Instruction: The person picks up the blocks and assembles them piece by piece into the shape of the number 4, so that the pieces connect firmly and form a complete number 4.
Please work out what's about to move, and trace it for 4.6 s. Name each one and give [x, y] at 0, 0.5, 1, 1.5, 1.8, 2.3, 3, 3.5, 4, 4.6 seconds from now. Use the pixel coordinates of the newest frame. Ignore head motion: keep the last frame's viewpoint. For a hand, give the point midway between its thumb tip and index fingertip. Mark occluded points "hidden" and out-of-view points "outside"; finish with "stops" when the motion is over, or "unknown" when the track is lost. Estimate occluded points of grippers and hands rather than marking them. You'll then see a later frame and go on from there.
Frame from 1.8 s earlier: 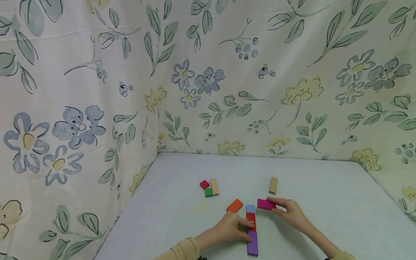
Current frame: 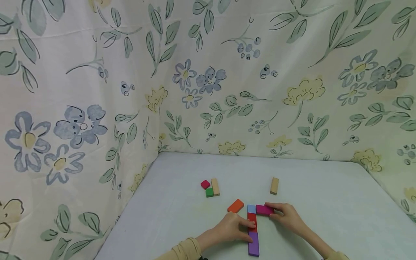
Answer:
right hand: [268, 212] [267, 213] [267, 212] [267, 213] [267, 213] [266, 213] [269, 204] [275, 197] [278, 193] [279, 188]

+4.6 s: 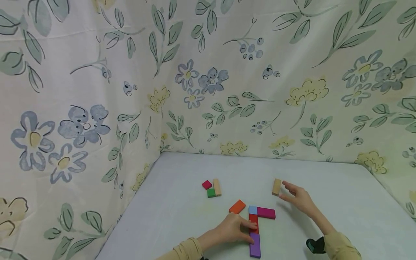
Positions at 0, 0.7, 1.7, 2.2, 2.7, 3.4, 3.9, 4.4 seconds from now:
plain wooden rectangular block: [277, 187] [277, 187] [276, 187] [277, 188] [278, 186] [270, 186] [262, 187] [255, 189]
right hand: [281, 190] [282, 187] [279, 190] [281, 190] [282, 188] [274, 188] [266, 188] [258, 190]

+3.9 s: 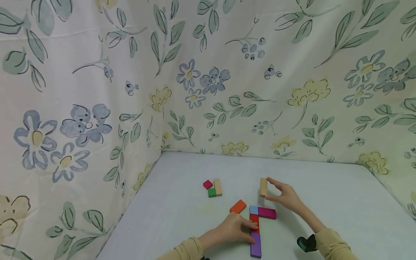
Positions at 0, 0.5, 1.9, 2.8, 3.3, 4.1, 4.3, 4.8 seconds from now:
plain wooden rectangular block: [263, 187] [256, 189] [253, 195] stops
right hand: [267, 188] [259, 190] [255, 197] [255, 199] [255, 199] [256, 196] [258, 197] [259, 203]

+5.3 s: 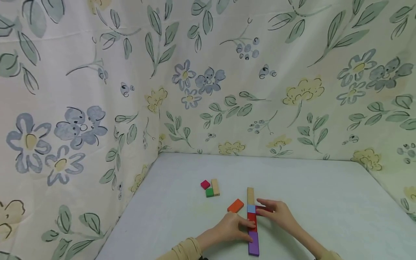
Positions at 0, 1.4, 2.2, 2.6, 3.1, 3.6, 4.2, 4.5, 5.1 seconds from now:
left hand: [255, 235] [256, 236] [256, 236] [250, 219] [238, 207] [234, 209] stops
right hand: [257, 206] [254, 216] stops

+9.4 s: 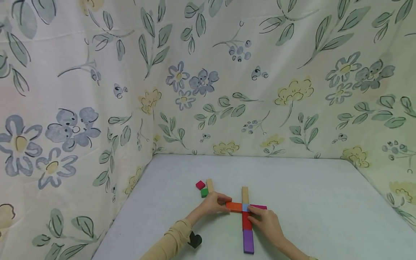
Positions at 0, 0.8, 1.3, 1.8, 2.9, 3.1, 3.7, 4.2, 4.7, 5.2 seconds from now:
left hand: [231, 207] [231, 204] [226, 196] [215, 193] [204, 193] [204, 193] [204, 194] [203, 194] [203, 193] [208, 193]

